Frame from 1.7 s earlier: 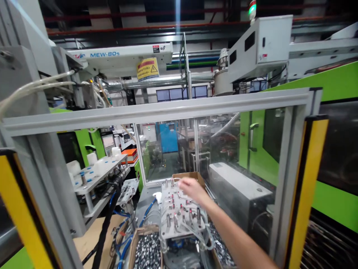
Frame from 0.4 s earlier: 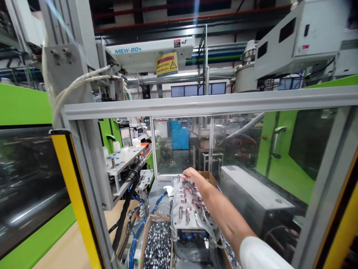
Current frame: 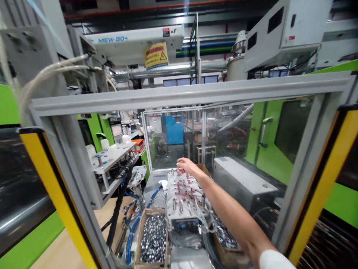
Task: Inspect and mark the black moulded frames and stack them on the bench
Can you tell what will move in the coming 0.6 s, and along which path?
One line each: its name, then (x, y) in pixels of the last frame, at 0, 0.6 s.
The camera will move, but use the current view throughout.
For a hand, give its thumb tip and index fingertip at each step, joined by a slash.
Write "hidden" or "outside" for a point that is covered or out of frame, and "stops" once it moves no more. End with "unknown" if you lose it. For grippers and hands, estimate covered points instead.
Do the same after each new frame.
right hand: (176, 164)/(175, 162) outside

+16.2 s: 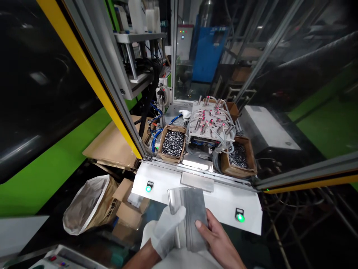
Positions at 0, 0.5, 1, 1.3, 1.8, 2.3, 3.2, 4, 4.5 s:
stack of thin silver metal plates: (187, 217) (185, 217) (185, 211) (175, 201) (179, 210) (180, 207) (179, 208) stops
left hand: (184, 207)/(190, 208) (184, 207)/(188, 208) (177, 199)/(183, 197) (182, 197)/(182, 191) (174, 200)/(180, 194) (180, 201)/(181, 195) (179, 202)/(178, 192) (177, 204)/(178, 197) (179, 200)/(183, 195)
right hand: (200, 222)/(197, 210) (196, 218)/(192, 206) (202, 208)/(199, 198) (188, 211)/(183, 193) (197, 191)/(189, 190) (186, 203)/(180, 193) (195, 196)/(191, 183) (204, 185)/(199, 181) (195, 198)/(191, 192)

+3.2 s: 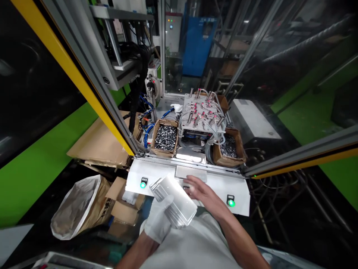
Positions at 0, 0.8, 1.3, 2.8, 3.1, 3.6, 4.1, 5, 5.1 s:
left hand: (174, 195)/(173, 186) (172, 197)/(174, 190) (174, 193)/(178, 188) (173, 199)/(175, 188) (173, 199)/(173, 189) (173, 205)/(177, 193) (174, 201)/(174, 189) (171, 199)/(174, 191) (171, 197)/(175, 189)
right hand: (190, 187)/(186, 176) (198, 176)/(193, 173) (190, 190)/(185, 184) (193, 181)/(189, 174) (186, 195)/(184, 193) (196, 182)/(191, 180) (196, 185)/(190, 178) stops

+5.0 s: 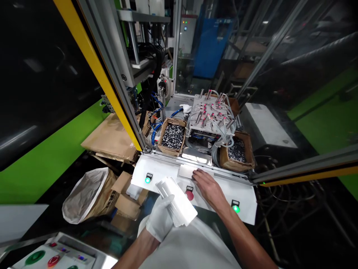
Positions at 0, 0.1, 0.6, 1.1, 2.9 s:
right hand: (199, 182)/(192, 176) (199, 183)/(193, 176) (204, 180)/(198, 175) (197, 186)/(191, 181) (193, 188)/(190, 185)

